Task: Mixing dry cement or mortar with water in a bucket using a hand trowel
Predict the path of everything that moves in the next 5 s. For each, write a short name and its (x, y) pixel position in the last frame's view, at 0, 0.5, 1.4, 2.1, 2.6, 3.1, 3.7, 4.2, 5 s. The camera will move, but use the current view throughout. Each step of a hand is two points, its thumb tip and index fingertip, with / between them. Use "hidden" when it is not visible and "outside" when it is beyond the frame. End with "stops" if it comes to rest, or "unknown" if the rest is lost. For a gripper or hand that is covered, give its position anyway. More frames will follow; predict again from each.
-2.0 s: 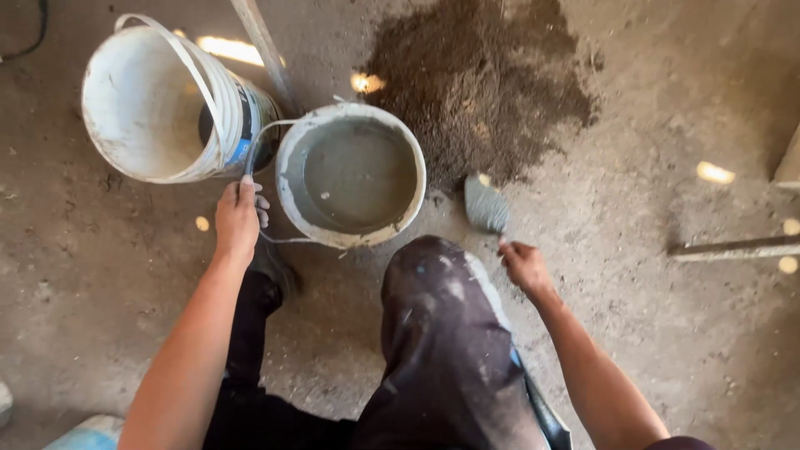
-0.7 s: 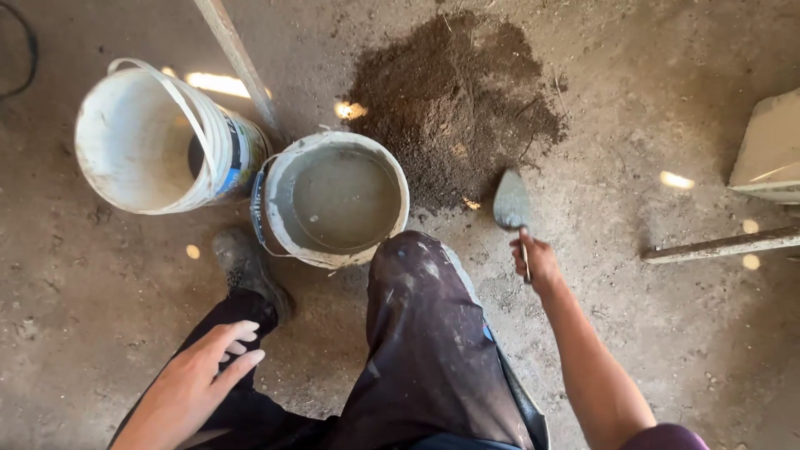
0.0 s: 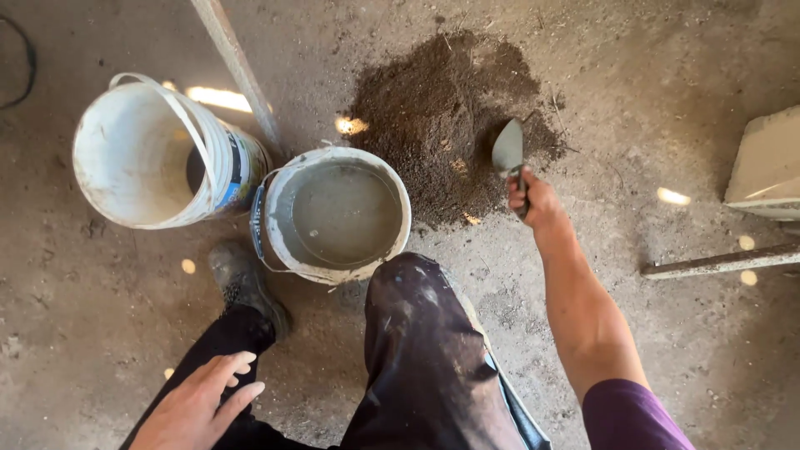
metal hand trowel: (510, 154) (547, 136) (603, 177) (514, 141) (492, 160) (461, 157) (454, 148) (487, 220) (414, 177)
thin bent piece of wire: (558, 119) (595, 123) (659, 130) (650, 128) stops
left hand: (258, 389)/(255, 360) (260, 387)/(256, 360) (263, 380)/(258, 352) (264, 401)/(257, 370) (289, 391)/(277, 357) (297, 347)/(295, 317) (254, 215)/(239, 213) (251, 198)/(264, 205) (263, 208)/(278, 221)
right hand: (528, 171)/(514, 179) (546, 158)/(533, 166) (590, 202)/(580, 211) (518, 162)/(512, 178) (494, 179)/(485, 194) (485, 187)/(474, 196) (470, 215)/(475, 202) (480, 245)/(484, 240) (446, 225)/(448, 224)

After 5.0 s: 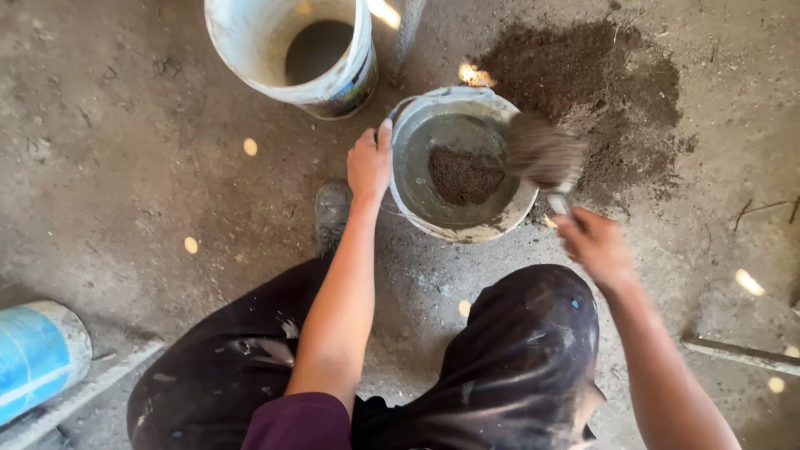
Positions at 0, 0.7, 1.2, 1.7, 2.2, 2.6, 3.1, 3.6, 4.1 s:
metal hand trowel: (548, 160) (538, 117) (579, 255) (565, 180) (605, 153) (509, 164) (651, 215) (584, 161) (617, 147)
short white mortar bucket with wire handle: (461, 164) (459, 169) (435, 168) (447, 175) stops
left hand: (385, 126)/(384, 146) (374, 139)/(374, 153) (360, 138)/(357, 153) (367, 169)/(346, 160) (417, 359)/(409, 322) (427, 363)/(424, 317) (372, 350)/(377, 306) (381, 354)/(384, 309) (416, 352)/(417, 307)
right hand: (559, 221)/(558, 221) (510, 197)/(523, 207) (580, 288)/(564, 294) (564, 197)/(548, 208) (617, 197)/(593, 207) (522, 204)/(529, 197) (649, 240)/(629, 250) (584, 183)/(569, 194) (624, 204)/(608, 206)

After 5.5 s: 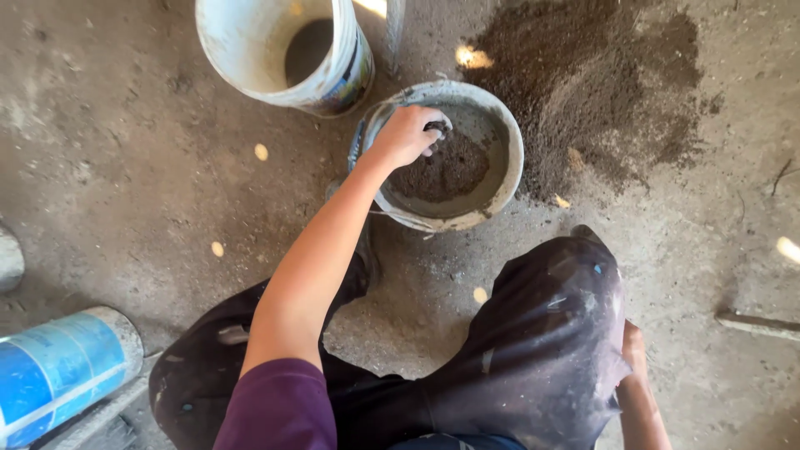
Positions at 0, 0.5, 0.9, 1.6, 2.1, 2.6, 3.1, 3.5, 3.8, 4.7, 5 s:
metal hand trowel: (590, 241) (617, 259) (617, 266) (625, 276) (651, 287) (614, 253) (538, 179) (585, 135) (598, 113) (629, 156) (628, 239)
small dark clump of debris: (438, 127) (431, 155) (411, 171) (421, 162) (399, 144) outside stops
left hand: (434, 134)/(444, 129) (435, 186)/(442, 178) (417, 177)/(424, 173) (422, 181)/(427, 186) (416, 156)/(412, 155) (610, 114)/(638, 41) (329, 292)/(340, 254) (361, 312)/(366, 273) (391, 301)/(396, 268) (424, 175)/(435, 153) (415, 165)/(421, 169)
right hand: (603, 326)/(599, 329) (613, 313)/(616, 311) (614, 314)/(618, 313) (623, 322)/(628, 328) (653, 331)/(659, 337) (606, 307)/(600, 312) (531, 198)/(520, 214) (583, 181)/(568, 188) (611, 176)/(597, 179) (633, 229)/(641, 217) (634, 291)/(634, 294)

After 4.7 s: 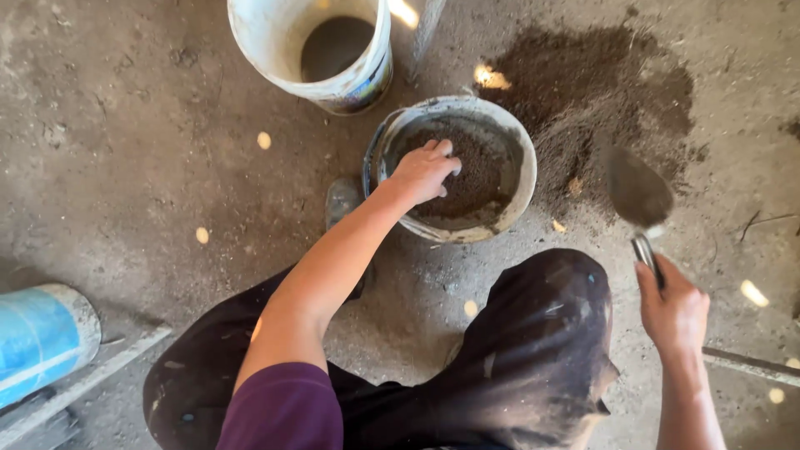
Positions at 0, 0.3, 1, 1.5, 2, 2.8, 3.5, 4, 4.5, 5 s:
metal hand trowel: (640, 198) (624, 274) (606, 298) (614, 230) (592, 162) (597, 126) (621, 190) (629, 194) (626, 181) (657, 195)
left hand: (440, 191)/(453, 170) (432, 180)/(437, 184) (462, 157)/(456, 164) (401, 198)/(404, 176) (357, 309)/(367, 272) (409, 341)/(416, 298) (381, 337)/(393, 289) (378, 332)/(389, 286) stops
right hand: (638, 266)/(644, 255) (627, 324)/(624, 326) (603, 347)/(597, 347) (605, 263)/(593, 267) (587, 199)/(571, 202) (593, 199)/(598, 193) (618, 224)/(606, 224) (626, 224)/(614, 226) (630, 213)/(623, 215) (658, 235)/(643, 231)

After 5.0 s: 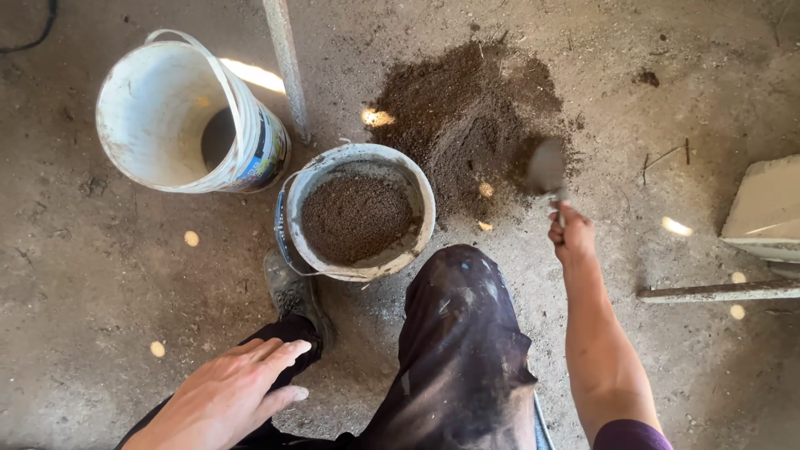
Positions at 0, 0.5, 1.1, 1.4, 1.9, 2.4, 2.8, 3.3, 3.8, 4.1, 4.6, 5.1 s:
metal hand trowel: (548, 171) (535, 155) (503, 134) (513, 140) (417, 162) (496, 214) (466, 183) (486, 155) (486, 166) (465, 269) (457, 204) (495, 163)
left hand: (303, 394)/(307, 346) (295, 398)/(295, 351) (304, 411)/(303, 358) (327, 393)/(324, 345) (346, 410)/(336, 371) (316, 419)/(319, 365) (314, 413)/(313, 360) (342, 416)/(345, 365) (332, 420)/(338, 362) (300, 409)/(304, 354) (299, 407)/(302, 353) (335, 409)/(337, 357)
right hand: (562, 205)/(550, 206) (535, 185)/(523, 193) (517, 170)/(507, 175) (526, 193)/(517, 190) (451, 220)/(456, 205) (505, 246)/(496, 254) (470, 202)/(460, 213) (508, 210)/(497, 214) (498, 229)/(506, 232) (498, 284)/(500, 298) (480, 221)/(488, 236) (530, 213)/(535, 219)

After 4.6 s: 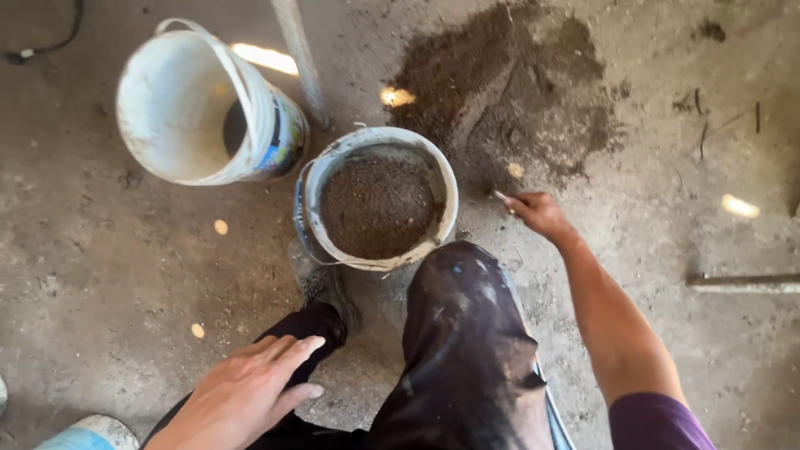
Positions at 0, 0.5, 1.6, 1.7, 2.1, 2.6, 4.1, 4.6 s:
metal hand trowel: (481, 180) (521, 135) (488, 164) (496, 152) (526, 151) (510, 113) (434, 130) (450, 104)
short white mortar bucket with wire handle: (380, 199) (380, 199) (380, 199) (380, 199) (380, 199) (380, 199) (381, 183) (377, 184)
left hand: (316, 389)/(318, 337) (349, 394)/(351, 343) (330, 394)/(331, 340) (332, 393)/(332, 340) (336, 410)/(342, 352) (334, 366)/(340, 324) (351, 216)/(353, 233) (397, 177)/(408, 201)
right hand: (505, 198)/(514, 214) (560, 189)/(565, 196) (487, 186)/(476, 198) (495, 181)/(483, 190) (525, 184)/(513, 192) (514, 170)/(513, 170) (393, 216)/(404, 234) (440, 167)/(464, 222)

